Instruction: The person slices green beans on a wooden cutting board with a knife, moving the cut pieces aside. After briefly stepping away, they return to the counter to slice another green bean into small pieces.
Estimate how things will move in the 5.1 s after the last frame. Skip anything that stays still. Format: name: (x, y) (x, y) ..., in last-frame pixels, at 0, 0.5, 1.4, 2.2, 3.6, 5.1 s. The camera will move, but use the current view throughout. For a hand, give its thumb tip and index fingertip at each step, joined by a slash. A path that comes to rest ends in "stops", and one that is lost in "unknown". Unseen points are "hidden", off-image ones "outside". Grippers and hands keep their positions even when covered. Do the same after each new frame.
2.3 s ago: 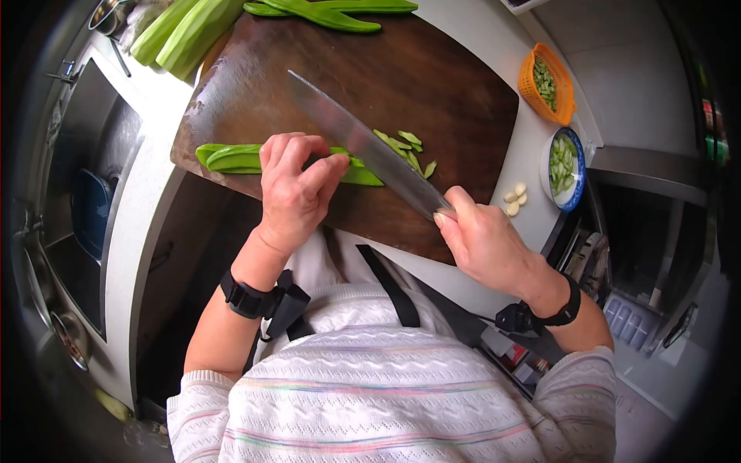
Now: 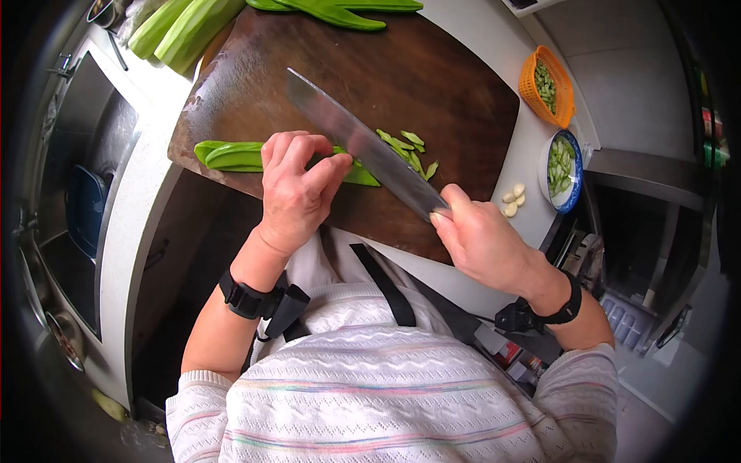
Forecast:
left hand: (338, 169)/(344, 158) (338, 170)/(344, 157) (337, 170)/(342, 158) (336, 169)/(341, 159) (305, 166)/(310, 157) unknown

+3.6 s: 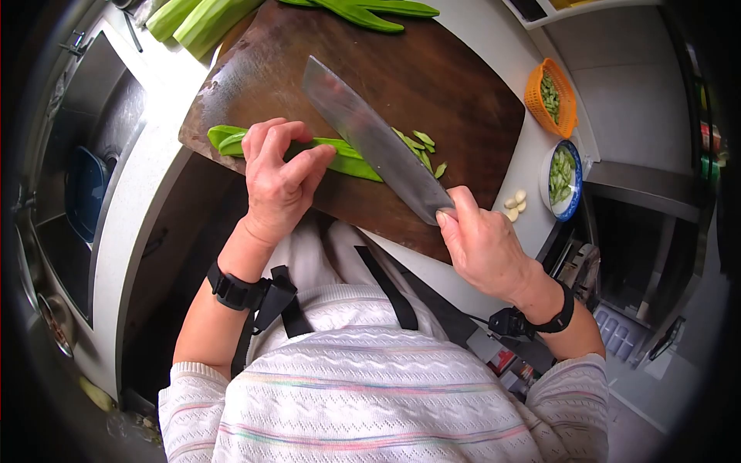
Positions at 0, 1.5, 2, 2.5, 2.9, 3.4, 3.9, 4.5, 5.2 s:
steel kitchen cleaver: (376, 141) (369, 136) (369, 137) (367, 140) (366, 137) (365, 133) (350, 132) (364, 138) (367, 137)
right hand: (441, 218)/(450, 208) (431, 214)/(445, 208) (432, 214)/(446, 206) (426, 208)/(439, 202) (422, 211)/(435, 203) (427, 210)/(440, 201) (407, 203)/(421, 198) (426, 216)/(439, 208) (427, 214)/(441, 210)

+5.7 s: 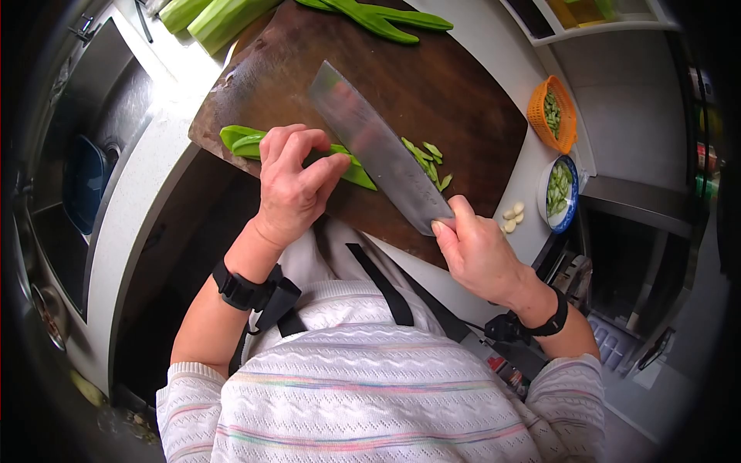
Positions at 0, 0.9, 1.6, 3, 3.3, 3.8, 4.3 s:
steel kitchen cleaver: (379, 148) (378, 146) (377, 151) (378, 157) (361, 147) (373, 152) (358, 147)
right hand: (436, 228)/(449, 222) (435, 224)/(447, 217) (435, 230)/(449, 222) (436, 237)/(451, 230) (413, 221)/(427, 216) (433, 229)/(446, 223) (413, 222)/(427, 217)

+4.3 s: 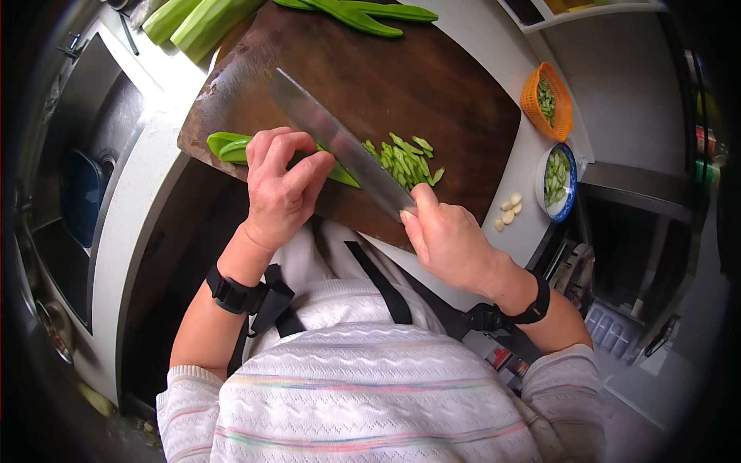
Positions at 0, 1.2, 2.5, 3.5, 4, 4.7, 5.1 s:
steel kitchen cleaver: (344, 146) (357, 150) (331, 143) (328, 143) (458, 146) (395, 164) (391, 160)
bunch of long green vegetable strips: (282, 157) (281, 157) (278, 156) (277, 154) (285, 160) (278, 138) (276, 134)
pile of green vegetable slices: (405, 161) (405, 161) (405, 161) (405, 161) (405, 161) (425, 155) (421, 154)
left hand: (320, 168)/(327, 157) (319, 163)/(324, 154) (315, 161)/(321, 154) (313, 158)/(318, 153) (314, 166)/(326, 155) (259, 146)/(295, 123) (258, 149)/(294, 120)
right hand: (404, 219)/(418, 213) (420, 225)/(435, 221) (391, 213)/(406, 208) (389, 209)/(405, 201) (486, 226)/(497, 224) (439, 231)/(451, 228) (434, 232)/(446, 228)

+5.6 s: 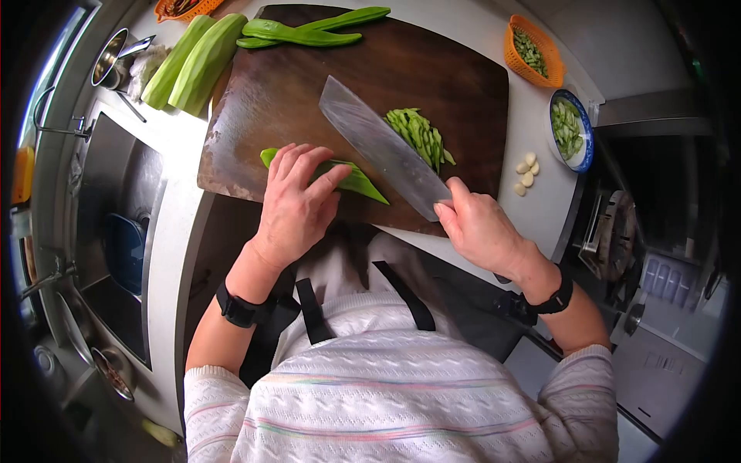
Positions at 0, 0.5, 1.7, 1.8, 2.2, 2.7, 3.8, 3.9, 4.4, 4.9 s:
steel kitchen cleaver: (383, 148) (377, 154) (377, 160) (377, 160) (359, 149) (373, 155) (369, 153) stops
left hand: (328, 193)/(346, 167) (335, 179)/(339, 164) stops
right hand: (438, 208)/(452, 204) (438, 212)/(451, 208) (442, 226)/(454, 221) (442, 225)/(455, 221) (418, 208)/(431, 206) (436, 221)/(448, 216) (431, 221)/(444, 216) stops

